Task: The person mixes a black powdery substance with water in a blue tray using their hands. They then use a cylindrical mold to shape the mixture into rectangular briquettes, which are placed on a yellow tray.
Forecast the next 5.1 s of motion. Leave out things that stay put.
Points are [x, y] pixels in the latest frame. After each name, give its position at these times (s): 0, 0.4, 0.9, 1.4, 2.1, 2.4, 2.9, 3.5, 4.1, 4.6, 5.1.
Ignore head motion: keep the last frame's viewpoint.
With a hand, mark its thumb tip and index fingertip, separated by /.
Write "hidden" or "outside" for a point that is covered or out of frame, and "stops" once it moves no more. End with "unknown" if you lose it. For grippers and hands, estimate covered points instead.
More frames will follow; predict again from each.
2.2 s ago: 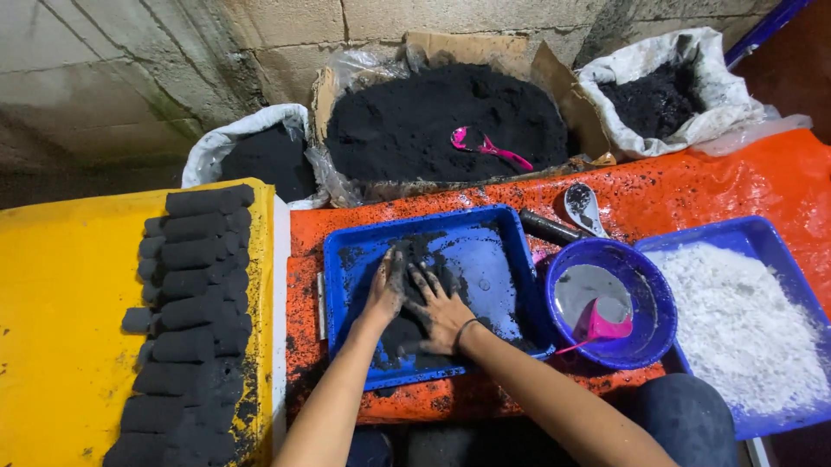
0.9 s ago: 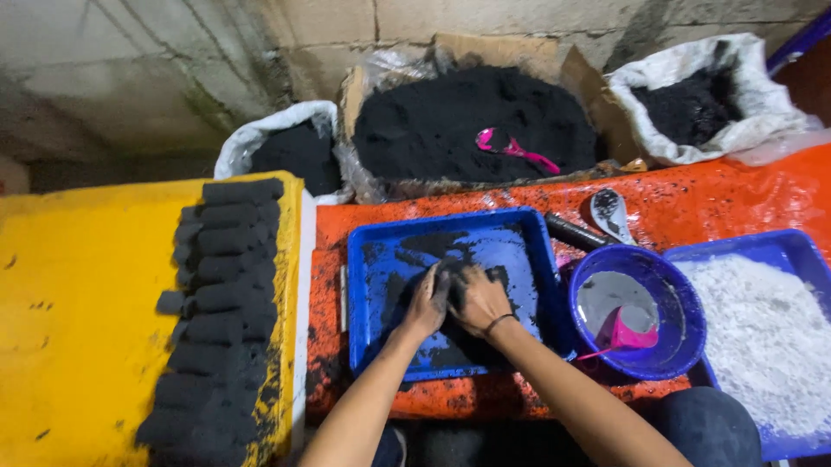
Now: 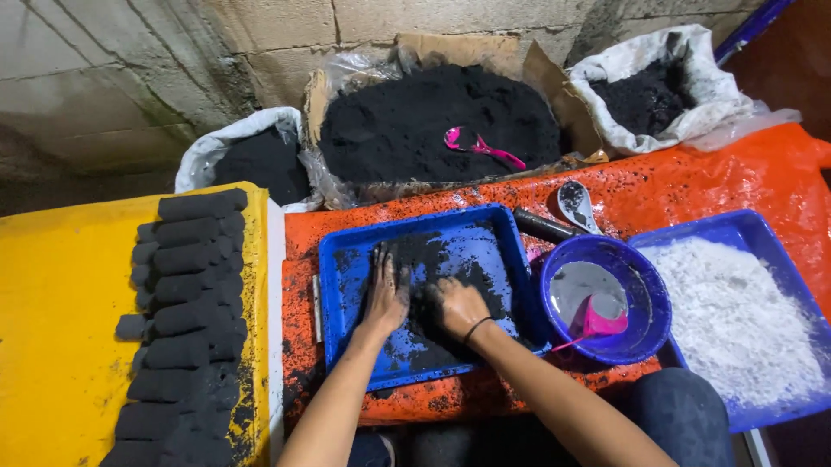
damp black powder mixture: [422, 292] [438, 296] [416, 296] [420, 302] [423, 303] [423, 302] [433, 304] [449, 305] [426, 305] [428, 304] [434, 306]
left hand: [410, 268]/[394, 252] [439, 277]/[425, 253] [393, 251]/[378, 241] [386, 239]/[371, 224] [405, 248]/[392, 236] [401, 252]/[387, 241] [407, 261]/[395, 257] [447, 289]/[435, 261] [414, 287]/[418, 260] [410, 271]/[403, 260] [410, 283]/[402, 267]
right hand: [435, 304]/[431, 293] [423, 319]/[452, 255] [430, 301]/[426, 292] [422, 298]/[432, 274] [443, 298]/[432, 280] [437, 273]/[440, 267] [447, 268]/[452, 279] [457, 263]/[464, 264] [417, 306]/[424, 266] [448, 285]/[446, 270] [459, 278]/[462, 270]

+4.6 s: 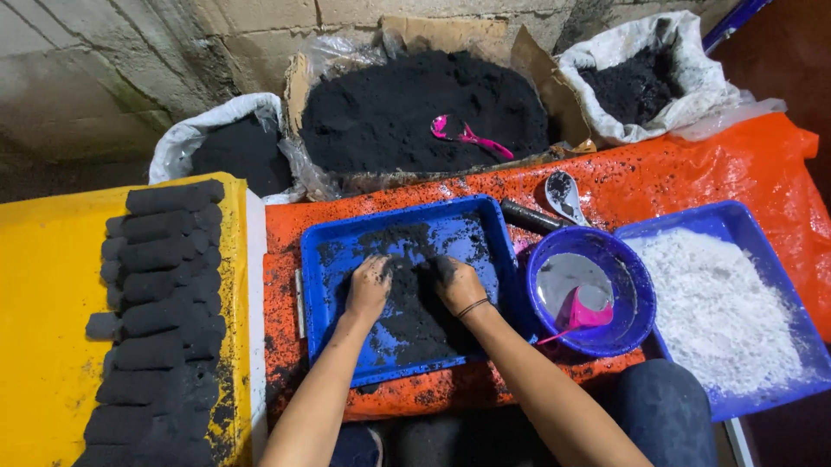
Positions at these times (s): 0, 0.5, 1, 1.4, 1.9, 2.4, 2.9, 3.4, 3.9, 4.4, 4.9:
black cylindrical plunger: [531, 218] [531, 218] [531, 218] [531, 218] [528, 215] [543, 182] [466, 230] [462, 220] [394, 201] [393, 218] [405, 238]
damp black powder mixture: [413, 298] [418, 302] [409, 290] [421, 302] [433, 314] [433, 314] [433, 314] [433, 314] [412, 308] [418, 306] [429, 304]
left hand: [396, 264]/[389, 253] [395, 277]/[387, 261] [384, 249]/[383, 231] [410, 261]/[405, 248] [426, 245]/[421, 233] [429, 245]/[423, 236] [472, 285]/[445, 263] [482, 273]/[464, 260] [408, 246]/[383, 234] [396, 262]/[378, 249] [388, 284]/[384, 270]
right hand: [435, 278]/[432, 263] [445, 271]/[448, 263] [410, 259]/[420, 229] [415, 294]/[409, 268] [533, 223]/[534, 208] [535, 188]/[545, 175] [470, 215]/[478, 212] [465, 254]/[465, 245] [405, 342]/[407, 284] [438, 287]/[444, 274] [450, 279]/[453, 262]

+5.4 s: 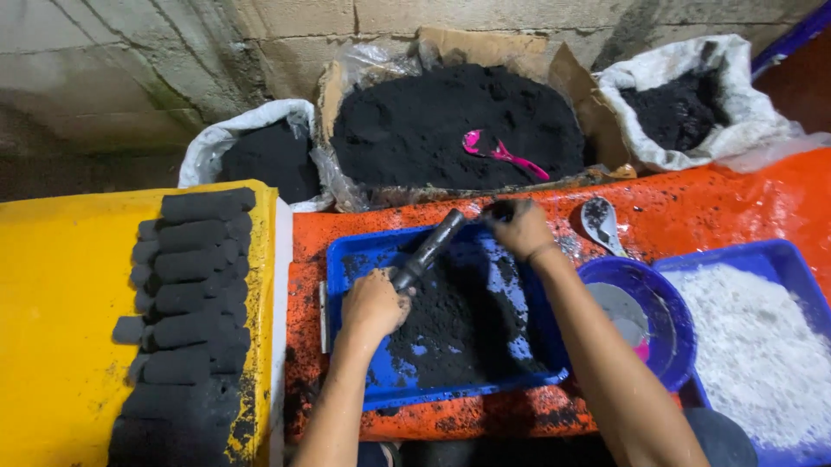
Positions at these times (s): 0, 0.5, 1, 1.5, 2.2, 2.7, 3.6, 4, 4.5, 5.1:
black cylindrical plunger: [427, 252] [424, 259] [429, 270] [444, 290] [447, 306] [439, 294] [421, 286] [417, 290] [420, 285] [407, 269]
left hand: [404, 299]/[399, 286] [402, 308]/[391, 296] [401, 313]/[394, 305] [406, 317]/[408, 308] [416, 326]/[410, 306] [387, 326]/[393, 305] [396, 276]/[384, 285] [385, 274]/[377, 284] [377, 265]/[370, 280] [389, 250]/[388, 276]
right hand: [480, 216]/[488, 210] [459, 174]/[464, 168] [459, 190]/[456, 179] [470, 296]/[458, 273] [461, 310]/[462, 292] [485, 307]/[481, 278] [440, 310]/[442, 280] [460, 174]/[473, 172] [470, 159]/[472, 155] [431, 316]/[426, 269]

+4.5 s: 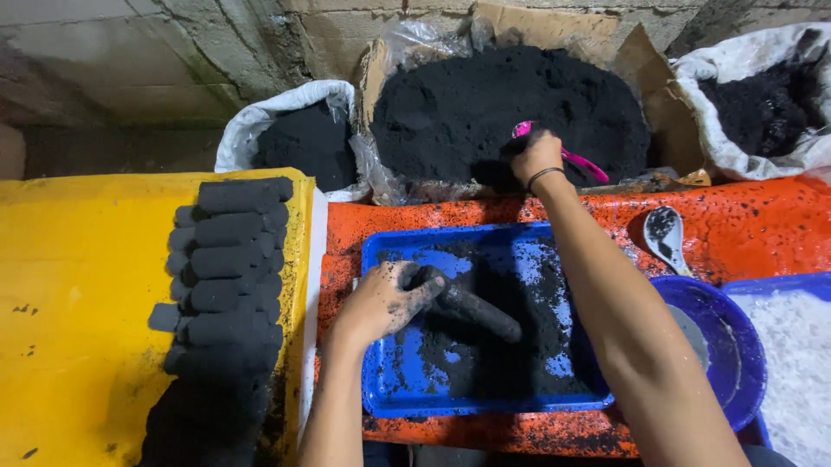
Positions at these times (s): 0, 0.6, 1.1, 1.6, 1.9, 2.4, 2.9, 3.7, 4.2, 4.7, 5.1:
black cylindrical plunger: [470, 307] [456, 287] [463, 280] [488, 325] [476, 289] [474, 296] [499, 269] [532, 285] [548, 297] [568, 317] [578, 312]
damp black powder mixture: [493, 337] [493, 337] [462, 343] [487, 340] stops
left hand: [422, 278]/[411, 290] [436, 264]/[431, 288] [447, 265]/[448, 276] [467, 294]/[458, 285] [465, 275]/[454, 272] [470, 288]/[456, 278] [506, 260]/[489, 253] [512, 317]/[497, 281] [352, 271]/[343, 273] [340, 318]/[338, 316] [357, 295]/[345, 279]
right hand: [518, 155]/[520, 150] [475, 334]/[472, 284] [478, 350]/[495, 276] [480, 369]/[497, 364] [476, 323]/[491, 294] [466, 327]/[467, 300] [497, 295]/[509, 246] [519, 301]/[531, 268] [548, 278]/[567, 253] [589, 294]/[598, 266] [590, 297]/[597, 270]

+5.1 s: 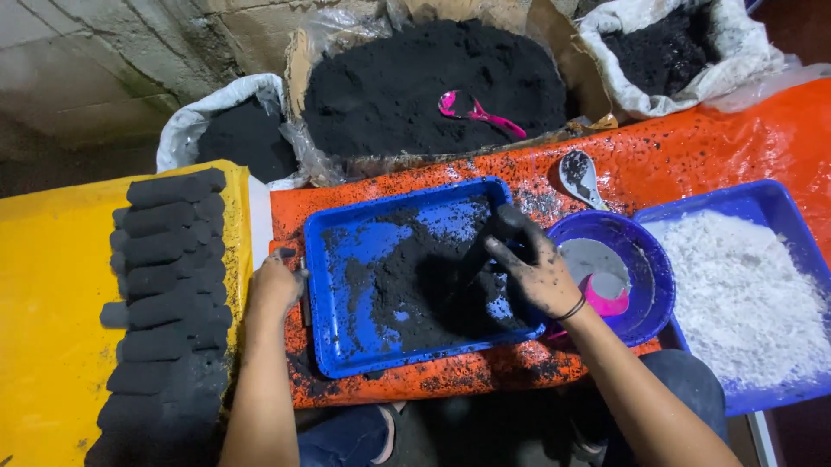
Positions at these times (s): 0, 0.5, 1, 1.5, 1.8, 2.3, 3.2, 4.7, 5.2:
black cylindrical plunger: [483, 252] [484, 251] [482, 243] [454, 218] [438, 248] stops
hollow metal tube mold: [304, 293] [290, 292] [330, 277] [332, 276] [355, 252] [361, 282] [331, 278] [424, 304] [415, 296]
damp black powder mixture: [428, 288] [428, 288] [428, 288] [428, 288] [428, 288] [428, 288] [428, 288] [428, 288] [410, 280]
left hand: [295, 274]/[285, 262] [274, 285]/[266, 273] [336, 285]/[316, 263] [354, 278]/[337, 263] [327, 254]/[317, 256] [330, 280]/[327, 280] [337, 303]/[333, 267] [429, 321]/[432, 288] [426, 313]/[421, 280]
right hand: [489, 236]/[500, 213] [486, 234]/[495, 213] [462, 231]/[477, 217] [460, 228]/[465, 200] [396, 259]/[410, 233] [353, 281]/[362, 253] [341, 301]/[358, 255] [451, 207]/[451, 218] [452, 210]/[445, 230]

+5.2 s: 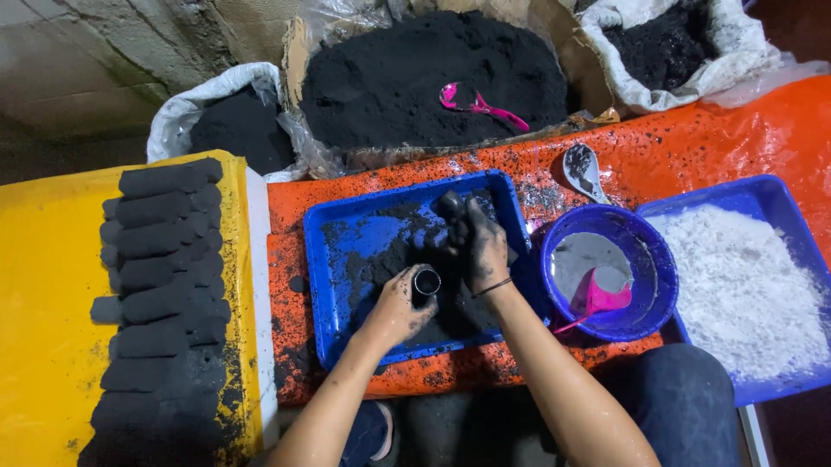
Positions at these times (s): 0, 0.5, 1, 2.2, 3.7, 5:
damp black powder mixture: [422, 270] [412, 268] [412, 273] [420, 278] [420, 272] [404, 276]
right hand: [464, 199]/[455, 219] [411, 247]/[407, 271] [436, 291]/[447, 247] [444, 242]/[447, 253] [460, 287]/[465, 278] [429, 288]/[431, 270]

